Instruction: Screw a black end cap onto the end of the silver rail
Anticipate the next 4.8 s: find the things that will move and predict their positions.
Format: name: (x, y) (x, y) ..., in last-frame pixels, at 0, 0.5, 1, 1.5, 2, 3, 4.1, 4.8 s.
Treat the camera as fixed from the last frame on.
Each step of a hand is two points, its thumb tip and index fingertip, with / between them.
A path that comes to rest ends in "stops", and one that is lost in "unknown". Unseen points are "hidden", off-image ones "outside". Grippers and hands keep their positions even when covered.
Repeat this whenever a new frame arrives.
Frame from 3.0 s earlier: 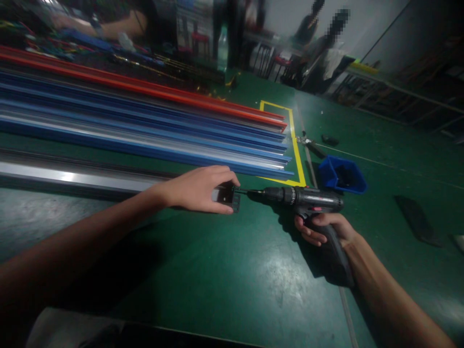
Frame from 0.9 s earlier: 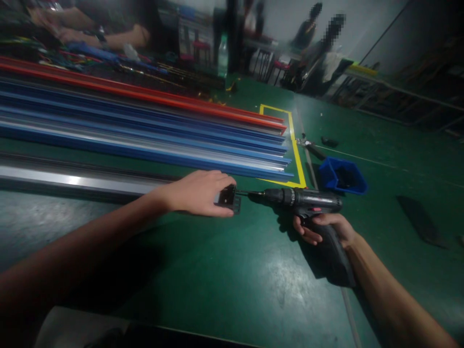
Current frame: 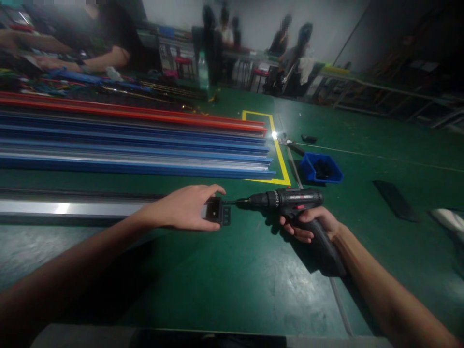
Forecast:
long silver rail: (104, 209) (104, 210) (105, 208) (114, 206) (116, 207) (116, 206) (123, 207) (117, 207)
left hand: (218, 227)/(225, 196) (219, 227)/(221, 204) (217, 228)/(221, 203) (216, 228)/(221, 203) (216, 227)/(224, 195) (215, 227)/(222, 220) (215, 228)/(223, 218) (216, 225)/(229, 189)
right hand: (302, 220)/(282, 222) (301, 220)/(288, 226) (298, 220)/(292, 223) (298, 219)/(293, 222) (298, 219)/(292, 222) stops

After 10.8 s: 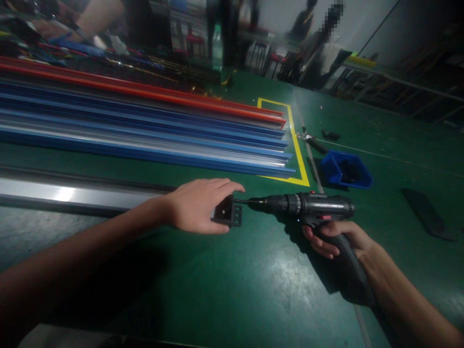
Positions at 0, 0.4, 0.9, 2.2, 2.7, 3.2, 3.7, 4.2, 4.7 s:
black cordless drill: (314, 208) (313, 208) (312, 208) (326, 209) (322, 211) stops
long silver rail: (109, 197) (108, 197) (108, 197) (95, 196) (89, 197) (94, 194) (97, 195) stops
left hand: (227, 226)/(243, 191) (227, 226)/(242, 192) (228, 227)/(242, 192) (226, 220)/(235, 201) stops
right hand: (324, 231)/(308, 234) (324, 232)/(310, 235) (324, 231)/(307, 234) (340, 236)/(317, 236) (337, 239)/(316, 239) stops

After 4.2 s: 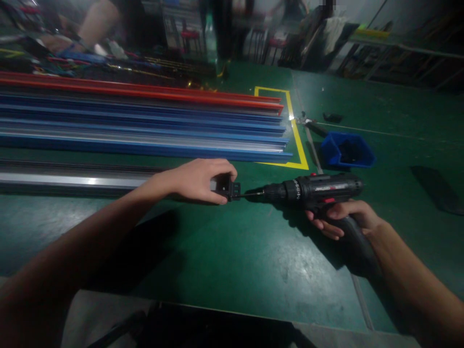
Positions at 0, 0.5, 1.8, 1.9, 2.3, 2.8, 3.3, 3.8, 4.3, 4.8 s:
long silver rail: (109, 182) (110, 182) (114, 183) (115, 183) (115, 183) (116, 182) (118, 181) stops

